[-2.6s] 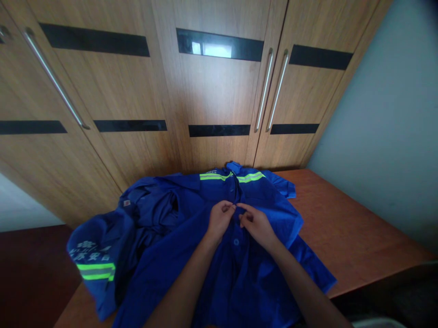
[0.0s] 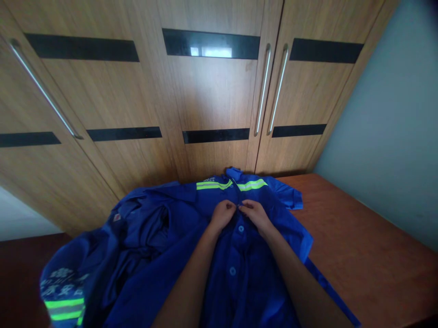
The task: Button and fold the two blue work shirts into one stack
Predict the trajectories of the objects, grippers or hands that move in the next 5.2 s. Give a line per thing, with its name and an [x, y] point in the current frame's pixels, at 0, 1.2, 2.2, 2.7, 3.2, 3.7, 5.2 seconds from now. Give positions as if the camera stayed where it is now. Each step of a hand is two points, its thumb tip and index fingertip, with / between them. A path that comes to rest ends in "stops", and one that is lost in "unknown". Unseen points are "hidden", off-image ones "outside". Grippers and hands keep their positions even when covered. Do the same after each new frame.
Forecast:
left hand: [235, 208]/[237, 209] [232, 204]/[232, 204] [234, 205]/[236, 204] [233, 206]/[239, 205] [233, 205]/[238, 203] [232, 203]/[235, 204] [238, 218]/[243, 217]
right hand: [239, 206]/[240, 209] [238, 206]/[242, 210] [240, 205]/[239, 205] [238, 208]/[240, 207] [236, 204]/[237, 202] [239, 206]/[235, 205] [244, 200]/[240, 195]

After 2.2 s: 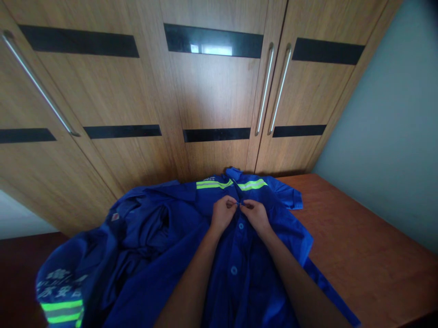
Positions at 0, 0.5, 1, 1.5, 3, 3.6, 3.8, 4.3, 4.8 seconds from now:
left hand: [235, 205]/[237, 204] [234, 206]/[239, 205] [234, 205]/[239, 203] [232, 203]/[235, 204] [239, 218]/[244, 217] [234, 204]/[239, 205] [234, 208]/[237, 206] [232, 194]/[232, 195] [233, 204]/[233, 204]
right hand: [240, 205]/[240, 205] [239, 208]/[241, 207] [237, 204]/[238, 202] [239, 206]/[236, 204] [245, 200]/[241, 194] [239, 209]/[240, 209] [244, 211]/[240, 209] [246, 196]/[242, 194] [242, 201]/[240, 199]

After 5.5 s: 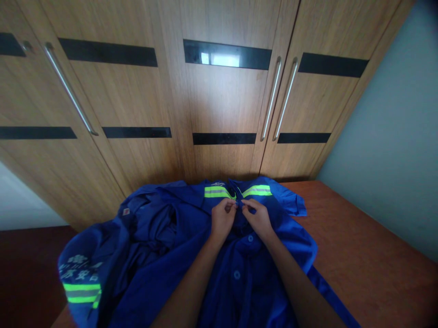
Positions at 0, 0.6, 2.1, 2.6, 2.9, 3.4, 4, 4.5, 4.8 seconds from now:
left hand: [235, 205]/[238, 204] [235, 205]/[238, 204] [238, 207]/[237, 205] [238, 213]/[244, 211] [239, 218]/[248, 219] [233, 199]/[241, 193] [241, 196]/[238, 193] [237, 184]/[238, 185] [243, 190]/[247, 190]
right hand: [244, 206]/[239, 203] [240, 211]/[237, 202] [243, 204]/[241, 208] [246, 207]/[245, 207] [241, 202]/[240, 198] [253, 200]/[249, 199] [255, 195]/[253, 196] [262, 194]/[261, 189] [254, 196]/[250, 191]

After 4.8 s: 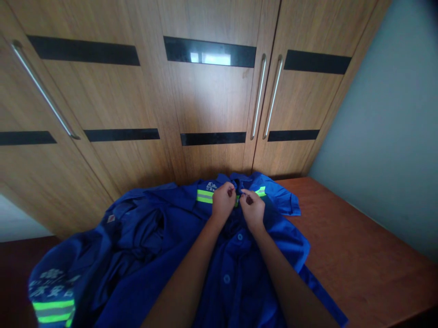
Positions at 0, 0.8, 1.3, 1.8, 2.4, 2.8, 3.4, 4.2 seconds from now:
left hand: [233, 191]/[236, 191] [233, 196]/[236, 198] [232, 194]/[235, 194] [231, 193]/[233, 194] [233, 195]/[235, 196] [234, 195]/[235, 195] [234, 197]/[236, 197] [223, 176]/[224, 176]
right hand: [244, 196]/[240, 192] [238, 200]/[236, 192] [233, 205]/[232, 192] [236, 199]/[234, 194] [237, 198]/[237, 197] [239, 195]/[238, 197] [240, 194]/[238, 200] [234, 178]/[235, 177]

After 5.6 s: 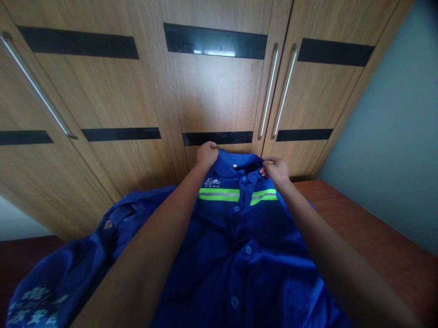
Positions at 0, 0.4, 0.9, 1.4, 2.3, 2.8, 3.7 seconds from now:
blue work shirt with reflective stripes: [240, 259] [241, 263] [239, 263] [240, 264] [241, 269] [248, 264] [250, 270]
left hand: [215, 155]/[217, 148] [221, 188]/[223, 182] [233, 192]/[232, 195] unknown
right hand: [264, 165]/[260, 161] [253, 186]/[248, 181] [233, 190]/[230, 190] [246, 195]/[241, 189] [256, 228]/[251, 216] [269, 226]/[263, 214] [250, 251]/[243, 230]

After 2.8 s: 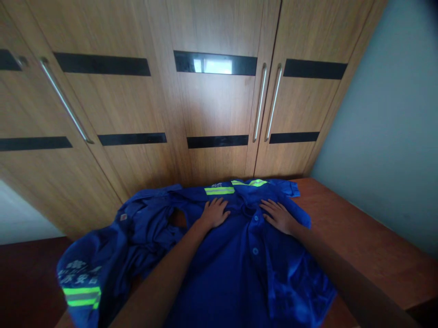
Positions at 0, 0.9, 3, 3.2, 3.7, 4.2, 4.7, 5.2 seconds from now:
blue work shirt with reflective stripes: [245, 249] [246, 250] [246, 270] [245, 268] [247, 262] [246, 257] [244, 261] [249, 268]
left hand: [230, 211]/[228, 203] [225, 222]/[228, 210] [182, 311]/[188, 306] [209, 242]/[214, 233] [204, 213]/[201, 207] [238, 207]/[237, 200] [236, 223]/[242, 213] [200, 303]/[207, 270]
right hand: [263, 216]/[258, 207] [246, 235]/[240, 219] [250, 261]/[247, 241] [250, 257]/[244, 238] [273, 257]/[264, 248] [259, 254]/[251, 245] [259, 289]/[245, 263] [271, 296]/[257, 267]

